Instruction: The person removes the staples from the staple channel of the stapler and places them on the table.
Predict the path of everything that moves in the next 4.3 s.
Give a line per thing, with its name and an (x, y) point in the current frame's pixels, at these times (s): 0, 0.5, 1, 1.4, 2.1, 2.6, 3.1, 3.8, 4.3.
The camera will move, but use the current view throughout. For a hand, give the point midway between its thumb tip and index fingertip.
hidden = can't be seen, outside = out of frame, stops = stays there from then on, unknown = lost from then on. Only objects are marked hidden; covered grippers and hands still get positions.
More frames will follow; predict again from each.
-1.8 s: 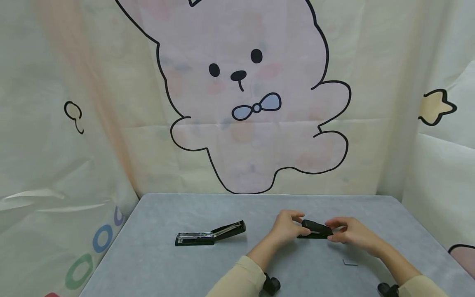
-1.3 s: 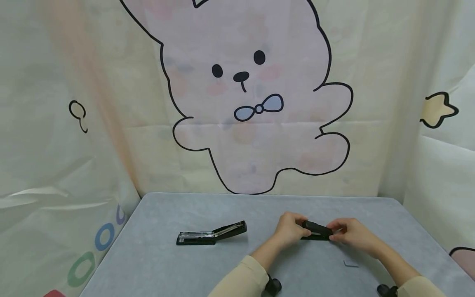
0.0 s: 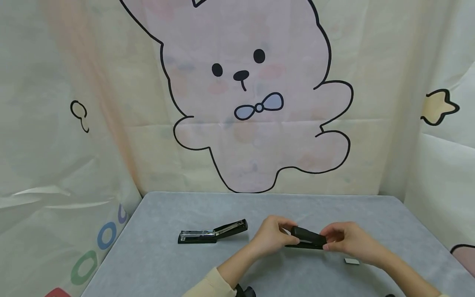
black stapler: (307, 239) (298, 248) (285, 256) (278, 264) (276, 270) (274, 270) (272, 270) (273, 271) (279, 273)
left hand: (304, 237) (293, 247) (279, 257) (272, 266) (266, 271) (260, 271) (260, 276) stops
right hand: (325, 245) (316, 253) (303, 261) (297, 270) (294, 274) (278, 267) (271, 268) (274, 265) (283, 261)

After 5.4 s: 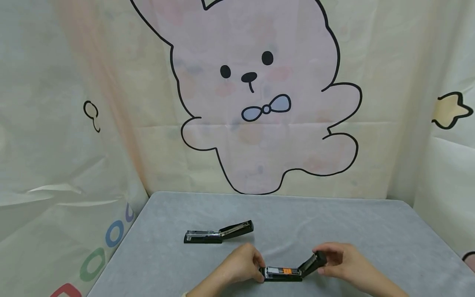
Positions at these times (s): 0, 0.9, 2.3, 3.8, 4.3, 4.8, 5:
black stapler: (295, 275) (298, 274) (297, 274) (277, 277) stops
right hand: (319, 263) (333, 274) (313, 267) (282, 278) (281, 274) stops

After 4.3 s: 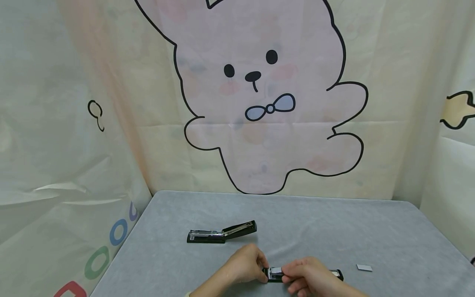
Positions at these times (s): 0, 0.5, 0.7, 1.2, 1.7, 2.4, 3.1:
black stapler: (279, 278) (278, 279) (278, 279) (278, 279) (279, 279) (294, 277) (300, 275)
silver strip of staples: (276, 270) (275, 270) (275, 270) (274, 270) (276, 268) (291, 265) (312, 266)
right hand: (285, 275) (283, 274) (282, 274) (282, 273) (283, 272) (298, 269) (320, 270)

